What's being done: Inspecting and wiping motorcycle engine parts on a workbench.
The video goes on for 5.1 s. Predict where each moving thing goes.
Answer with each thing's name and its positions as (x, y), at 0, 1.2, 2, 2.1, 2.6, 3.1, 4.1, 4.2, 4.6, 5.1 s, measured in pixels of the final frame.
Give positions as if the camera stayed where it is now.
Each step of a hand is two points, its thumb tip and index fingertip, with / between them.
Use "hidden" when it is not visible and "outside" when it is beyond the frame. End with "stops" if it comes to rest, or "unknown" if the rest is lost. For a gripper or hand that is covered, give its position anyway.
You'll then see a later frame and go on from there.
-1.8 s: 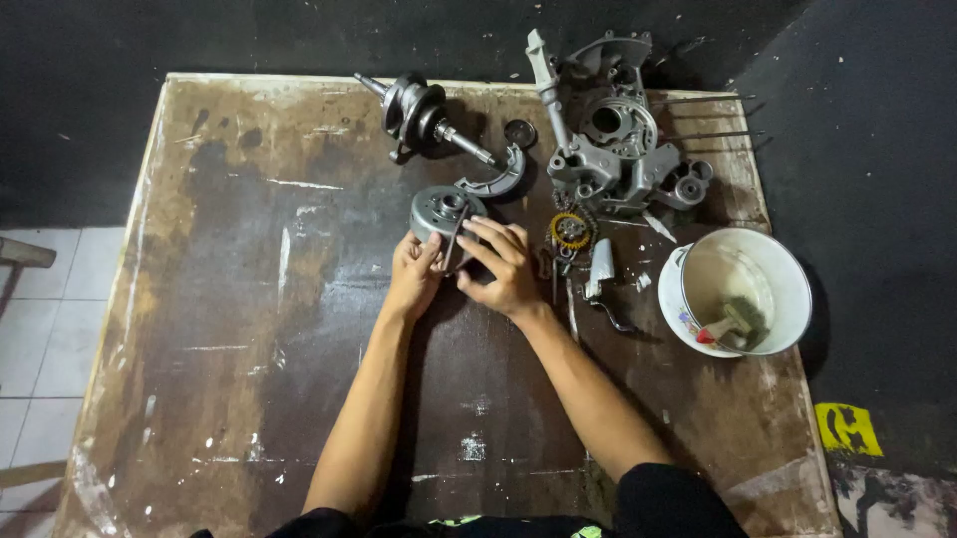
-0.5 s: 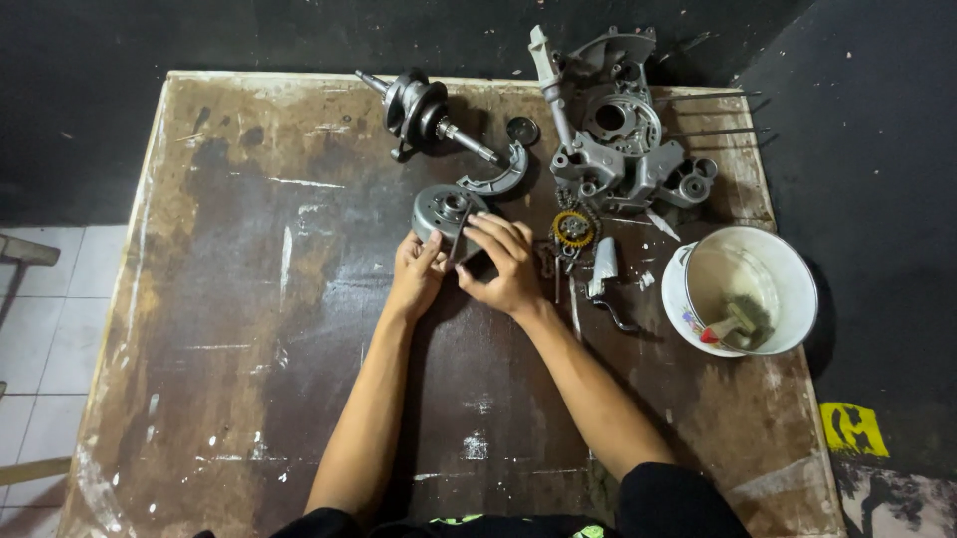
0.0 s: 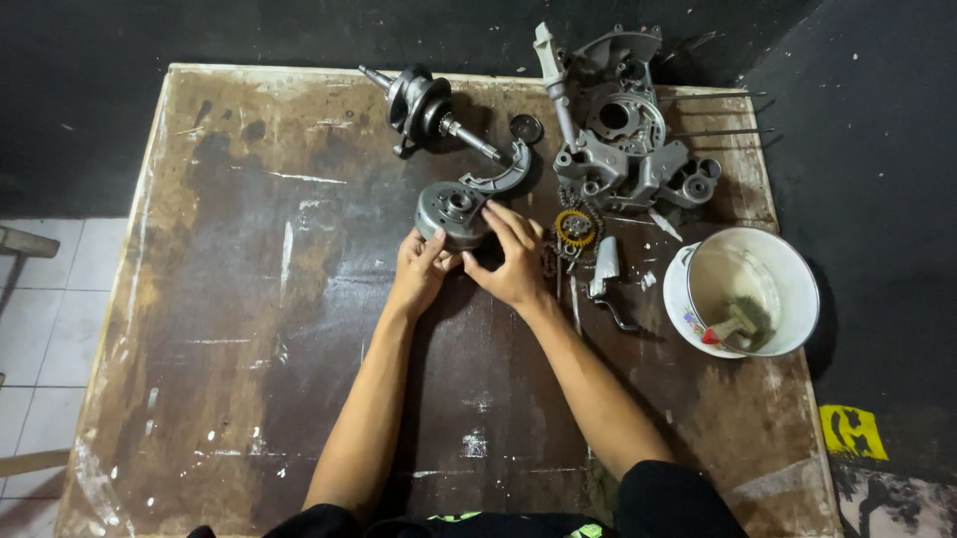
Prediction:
round gray metal flywheel: (450, 215) (447, 215) (451, 218) (450, 219) (452, 222) (449, 229) (451, 237) (452, 237) (453, 235) (461, 236)
dark piece of sandpaper: (489, 233) (476, 231) (480, 233) (472, 237) (484, 236) (711, 201) (705, 276) (703, 283) (722, 243) (510, 241)
left hand: (439, 229)/(449, 216) (426, 229)/(435, 219) (448, 240)/(450, 221) (445, 239)/(448, 221) (442, 241)/(447, 231) (435, 243)/(443, 230) (432, 244)/(444, 237) (434, 245)/(445, 240) (418, 236)/(442, 229) (441, 250)/(446, 241)
right hand: (469, 254)/(488, 210) (474, 245)/(480, 220) (472, 247)/(482, 226) (472, 252)/(475, 229) (472, 251)/(482, 223) (710, 203)/(712, 194) (706, 305)/(710, 275) (712, 298)/(720, 275) (722, 241)/(735, 241) (524, 250)/(513, 236)

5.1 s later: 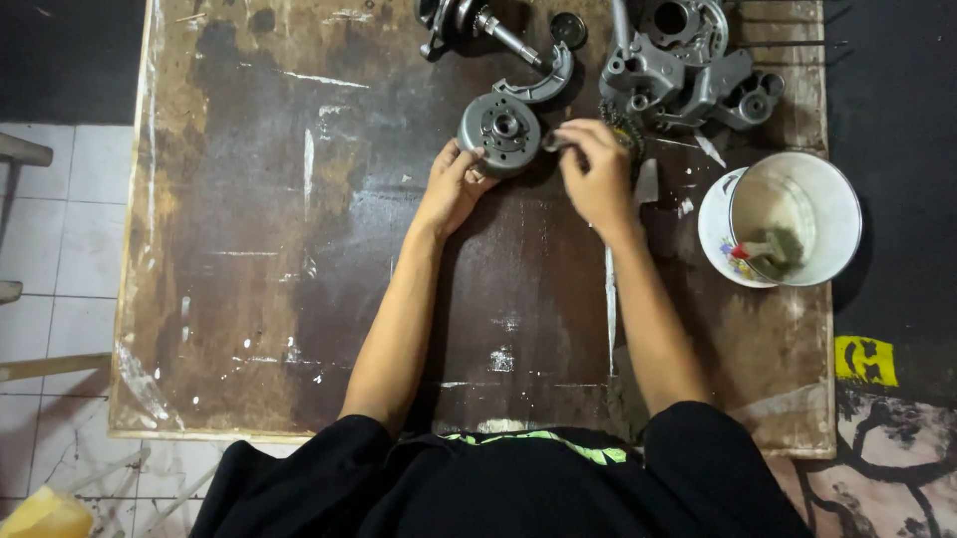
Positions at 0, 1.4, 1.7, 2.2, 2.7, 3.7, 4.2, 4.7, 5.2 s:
dark piece of sandpaper: (555, 142) (513, 156) (531, 151) (534, 152) (534, 156) (523, 165) (528, 160) stops
left hand: (477, 149)/(481, 140) (505, 180)/(505, 165) (495, 170)/(499, 166) (459, 142)/(480, 140) (468, 146)/(482, 139) (491, 171)/(486, 142) (460, 144)/(491, 143) (484, 162)/(496, 154) (482, 162)/(494, 151)
right hand: (569, 152)/(559, 136) (517, 171)/(515, 155) (537, 160)/(532, 150) (538, 158)/(537, 146) (532, 158)/(533, 149) (505, 180)/(523, 158) (503, 183)/(528, 139) (528, 172)/(528, 142) (536, 170)/(527, 148)

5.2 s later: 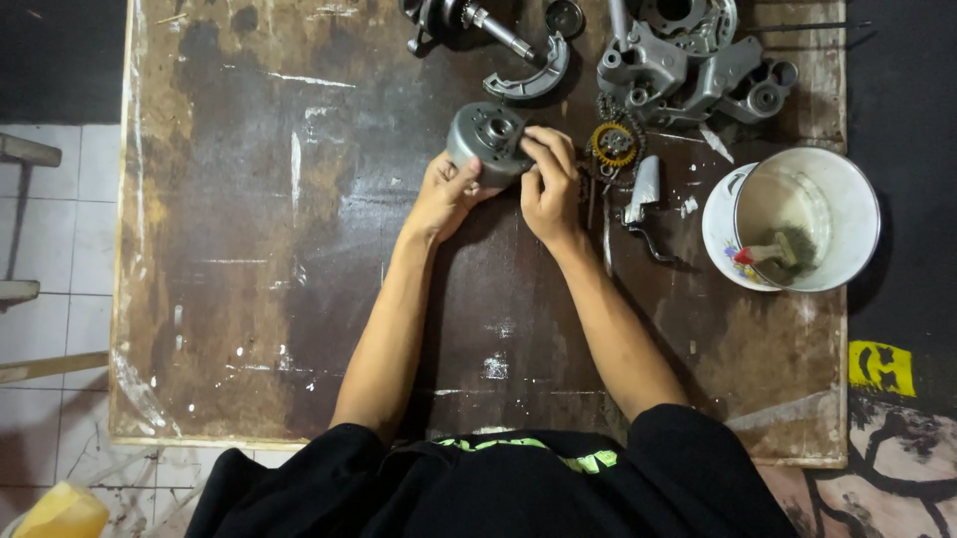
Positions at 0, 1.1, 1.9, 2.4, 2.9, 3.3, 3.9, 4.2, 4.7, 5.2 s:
round gray metal flywheel: (487, 142) (490, 138) (491, 130) stops
dark piece of sandpaper: (526, 152) (527, 153) (530, 153) (508, 156) (523, 152) (510, 155) (522, 158) (524, 161) (522, 162) (508, 163)
left hand: (475, 160)/(489, 146) (492, 171)/(495, 158) (492, 163)/(496, 151) (452, 135)/(480, 144) (465, 141)/(471, 155) (468, 142)/(476, 145) (471, 151)/(478, 148) (471, 151)/(481, 148) (473, 154)/(481, 147) (450, 137)/(474, 142)
right hand: (534, 167)/(524, 143) (515, 161)/(522, 145) (515, 158)/(520, 140) (496, 173)/(509, 148) (497, 167)/(520, 138) (491, 168)/(513, 141) (493, 172)/(519, 143) stops

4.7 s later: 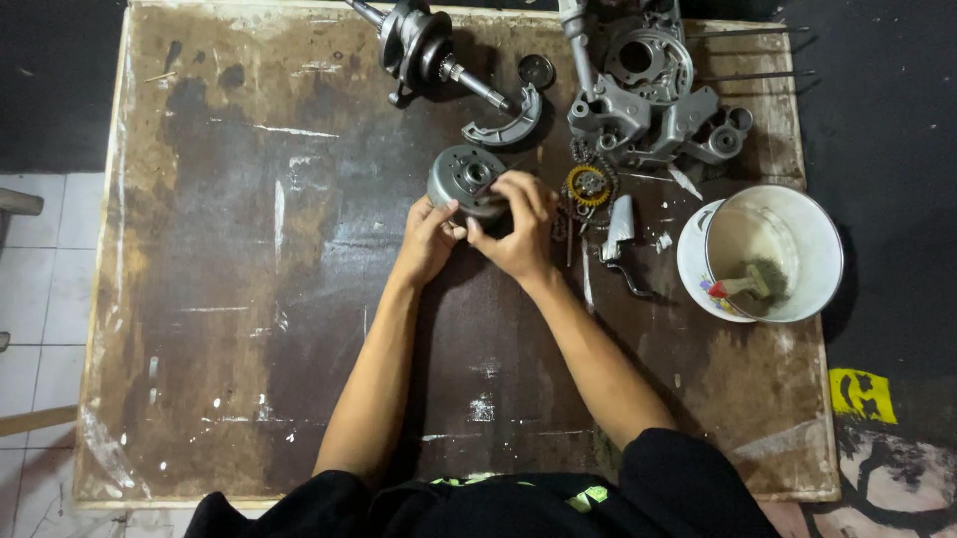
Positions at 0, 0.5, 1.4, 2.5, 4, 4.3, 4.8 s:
left hand: (452, 202)/(460, 196) (431, 188)/(453, 192) (439, 188)/(461, 190) (448, 191)/(462, 191) (429, 182)/(459, 195) stops

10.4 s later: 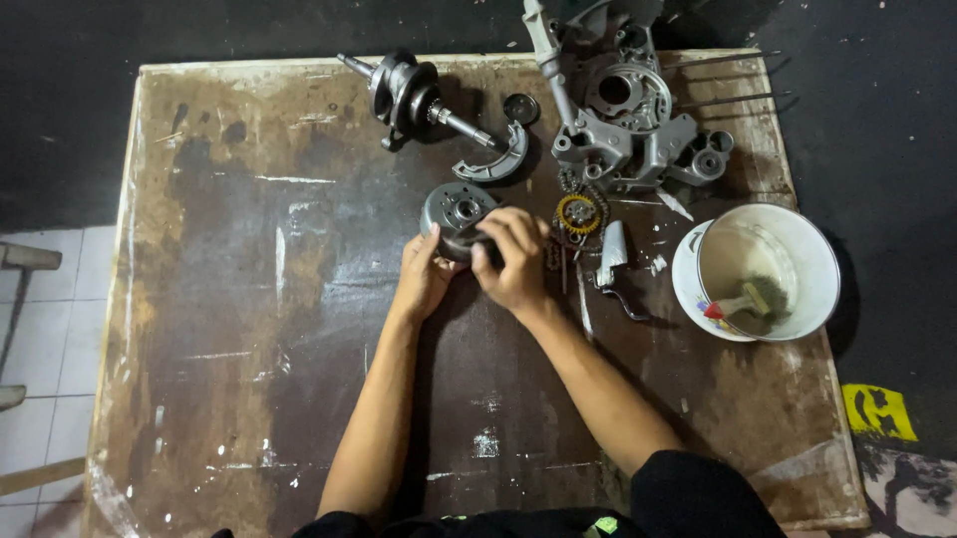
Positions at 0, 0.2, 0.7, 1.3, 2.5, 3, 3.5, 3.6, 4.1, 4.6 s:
left hand: (432, 226)/(454, 228) (428, 224)/(453, 228) (433, 224)/(458, 224) (433, 225)/(457, 227) (433, 228)/(456, 232) (434, 226)/(458, 232) (423, 223)/(460, 221) (432, 225)/(462, 228) (438, 229)/(455, 242) (428, 230)/(446, 255)

